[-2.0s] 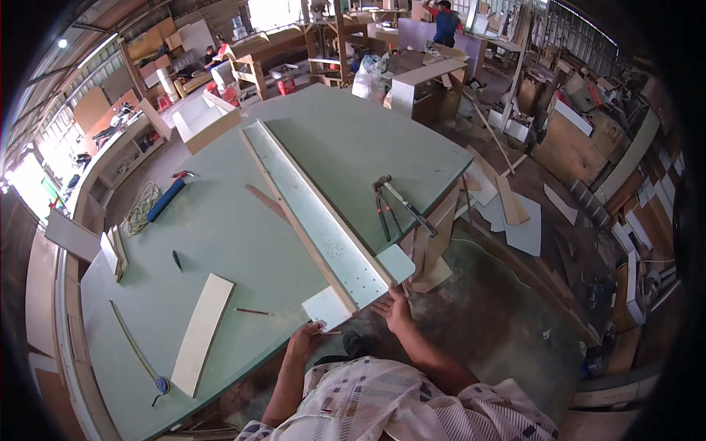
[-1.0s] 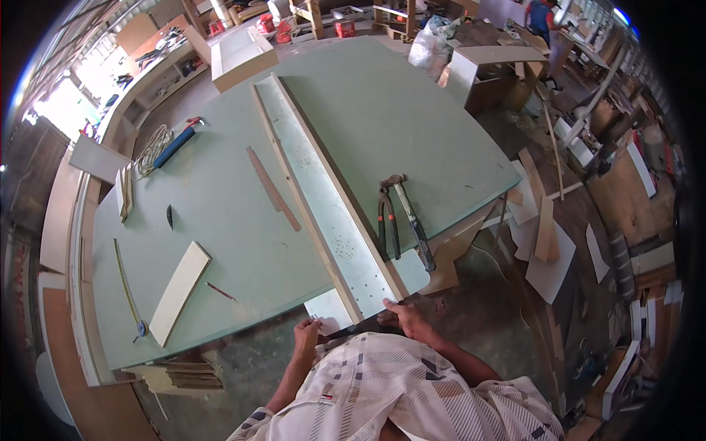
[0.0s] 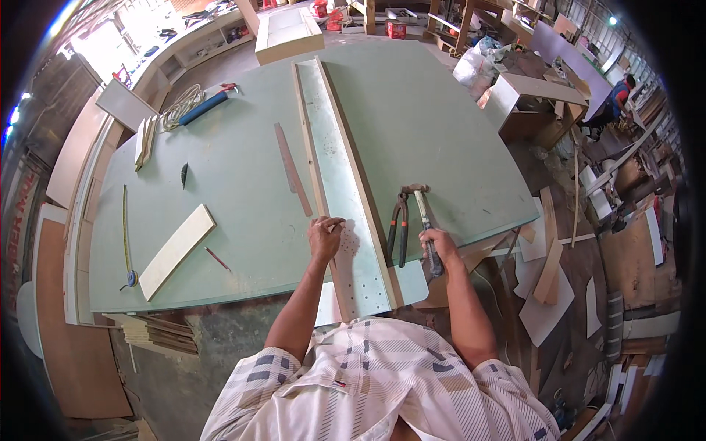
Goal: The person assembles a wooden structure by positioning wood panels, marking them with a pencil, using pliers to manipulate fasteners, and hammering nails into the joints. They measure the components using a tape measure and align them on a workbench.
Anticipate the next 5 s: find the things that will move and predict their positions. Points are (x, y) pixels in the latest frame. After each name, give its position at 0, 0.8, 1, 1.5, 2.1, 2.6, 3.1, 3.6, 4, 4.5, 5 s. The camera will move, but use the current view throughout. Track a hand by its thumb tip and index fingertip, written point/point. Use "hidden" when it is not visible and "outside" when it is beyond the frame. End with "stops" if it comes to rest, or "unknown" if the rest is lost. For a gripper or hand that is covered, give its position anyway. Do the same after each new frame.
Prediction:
hammer with worn green handle: (426, 223) (363, 234) (366, 227) (365, 228) (379, 214) (389, 213) (400, 228) (443, 240) stops
left hand: (342, 222)/(341, 218) (344, 226)/(344, 221) (345, 228)/(345, 222) (345, 227)/(346, 223) (337, 237)/(317, 222) (335, 236)/(316, 222) (335, 236)/(317, 222) (337, 246)/(321, 236) (336, 247)/(322, 239) (335, 245)/(322, 239) (305, 264)/(301, 264)
right hand: (423, 233)/(420, 235) (381, 261)/(383, 241) (385, 259)/(388, 239) (385, 263)/(387, 243) (393, 246)/(396, 222) (396, 248)/(402, 224) (406, 249)/(411, 233) (437, 244)/(439, 250) (430, 242)/(435, 246) (434, 261)/(450, 256) (447, 244)/(457, 239)

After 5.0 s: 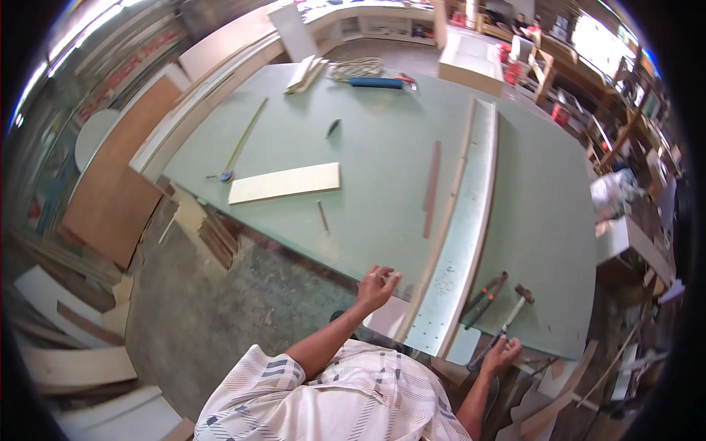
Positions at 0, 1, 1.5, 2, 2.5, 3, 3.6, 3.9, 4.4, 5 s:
hammer with worn green handle: (504, 327) hidden hidden hidden hidden (347, 297) (511, 317) (518, 310) (519, 296) (511, 146)
small nail: hidden hidden hidden hidden (200, 240) (225, 245) (412, 206) (448, 175) (477, 144) (479, 143)
left hand: (397, 274)/(391, 271) (226, 365)/(231, 370) (246, 392)/(257, 397) (225, 373)/(233, 378) (185, 282)/(192, 285) (221, 243)/(226, 239) (412, 200)/(413, 200) (449, 173)/(449, 173) (475, 143)/(476, 141) (477, 143)/(479, 141)
right hand: (506, 334)/(515, 335) (238, 267)/(239, 268) (251, 220)/(250, 222) (257, 216)/(256, 218) (201, 241)/(203, 239) (227, 247)/(235, 241) (488, 332)/(503, 336) (489, 339)/(503, 339) (494, 334)/(499, 334) (496, 211)/(502, 211)

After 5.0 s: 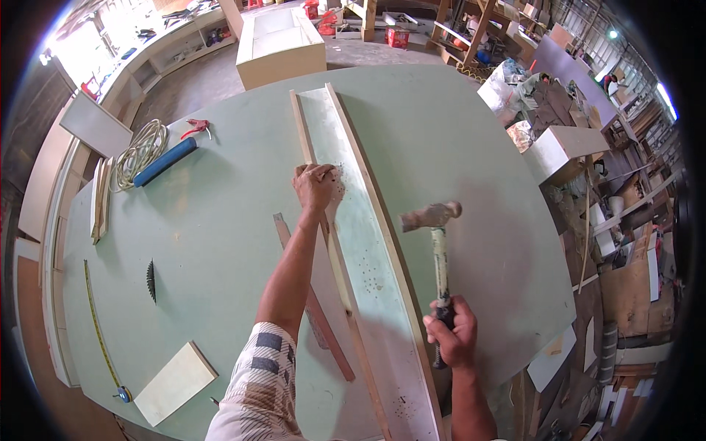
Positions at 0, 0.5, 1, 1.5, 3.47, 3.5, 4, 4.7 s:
hammer with worn green handle: (441, 276) (382, 217) (363, 164) (370, 187) (331, 166) (332, 165) (326, 167) (346, 163)
left hand: (332, 170)/(333, 165) (334, 172)/(336, 167) (333, 171)/(334, 165) (329, 169)/(329, 162) (328, 165)/(328, 161) (326, 165)/(328, 161) (309, 166)/(302, 153) (332, 165)/(327, 156)
right hand: (429, 315)/(436, 304) (398, 260)/(400, 257) (388, 194)/(392, 176) (389, 218)/(391, 203) (365, 185)/(370, 168) (363, 188)/(369, 173) (364, 191)/(368, 177) (378, 193)/(384, 177)

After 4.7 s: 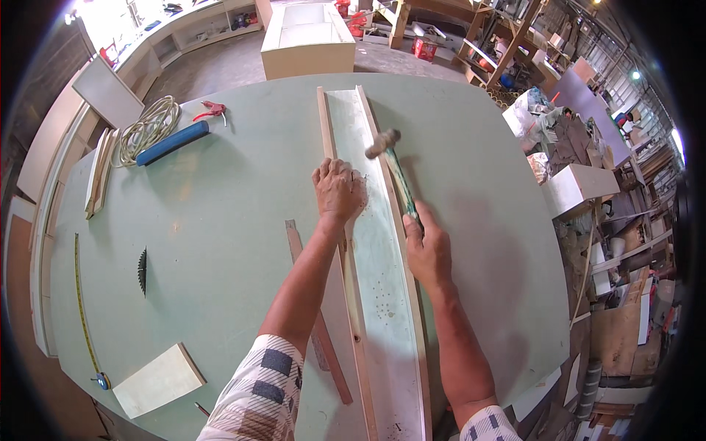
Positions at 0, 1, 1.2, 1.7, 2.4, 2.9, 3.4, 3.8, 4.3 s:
hammer with worn green handle: (405, 193) (398, 214) (404, 212) (404, 215) (410, 197) (401, 207) (399, 207) (411, 195) (445, 203)
small nail: hidden (370, 174) (371, 172) (367, 182) (371, 185) (369, 186) stops
left hand: (355, 175)/(351, 164) (358, 171)/(361, 171) (365, 172)/(364, 169) (362, 180)/(361, 176) (366, 188)/(365, 183) (368, 190)/(365, 185) (353, 181)/(357, 168) (349, 178)/(352, 165) (347, 179)/(349, 166)
right hand: (407, 216)/(414, 200) (397, 248)/(409, 234) (397, 246)/(410, 236) (395, 244)/(410, 237) (415, 227)/(424, 204) (410, 230)/(416, 209) (405, 230)/(413, 209) (422, 229)/(436, 201) (437, 236)/(449, 211)

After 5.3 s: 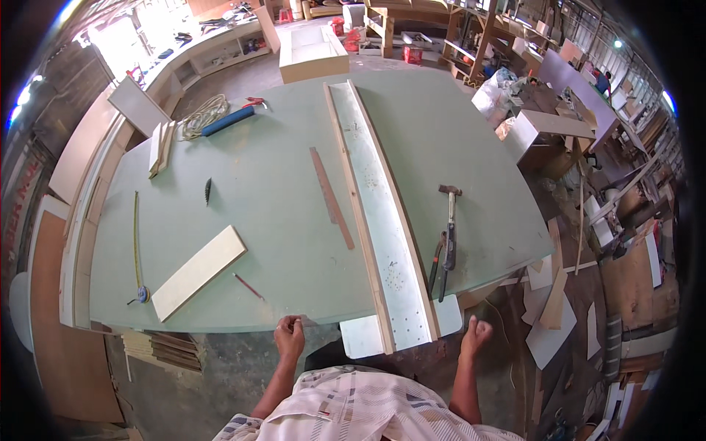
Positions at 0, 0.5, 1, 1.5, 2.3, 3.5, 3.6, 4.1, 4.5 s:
long white saw fence with wooden rails: (379, 209) (383, 206) (348, 208) (349, 200) (326, 192) (315, 191) stops
blue tape measure with yellow blade: (142, 294) (142, 294) (142, 294) (142, 294) (150, 293) (144, 275) (144, 274) (152, 267) (154, 267)
pair of thin brown wood strips: (330, 197) (330, 197) (330, 197) (330, 197) (330, 197) (282, 210) (284, 211) (286, 221) (283, 223)
left hand: (297, 318)/(298, 316) (274, 356)/(275, 357) (240, 362)/(241, 364) (196, 345)/(199, 348) (158, 287)/(144, 288) (144, 273)/(149, 267) (145, 272)/(151, 267) (155, 264)/(162, 258) (157, 257)/(165, 258)
right hand: (474, 313)/(481, 317) (441, 310)/(431, 306) (390, 324)/(389, 320) (389, 325)/(382, 319) (314, 252)/(325, 247) (274, 219)/(282, 209) (278, 223)/(286, 214) (281, 230)/(290, 223) (277, 233)/(286, 232)

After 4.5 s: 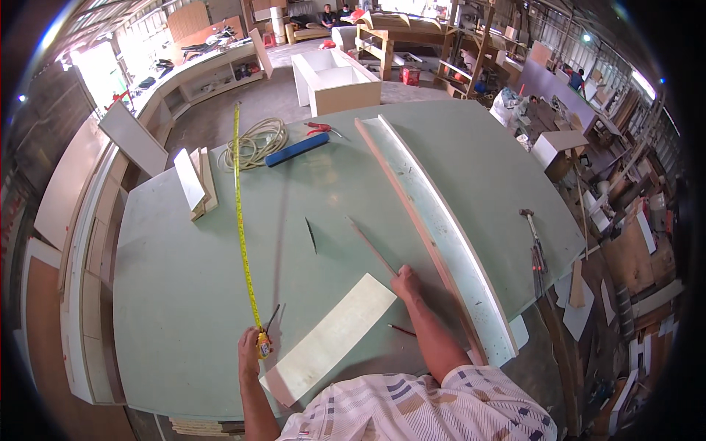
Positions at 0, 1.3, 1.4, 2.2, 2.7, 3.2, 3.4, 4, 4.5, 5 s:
blue tape measure with yellow blade: (264, 344) (247, 275) stops
pair of thin brown wood strips: (383, 260) (504, 216) stops
left hand: (258, 329)/(264, 327) (255, 272)/(249, 273) stops
right hand: (396, 272)/(402, 269) (488, 298)/(497, 293) (488, 299)/(495, 294) stops

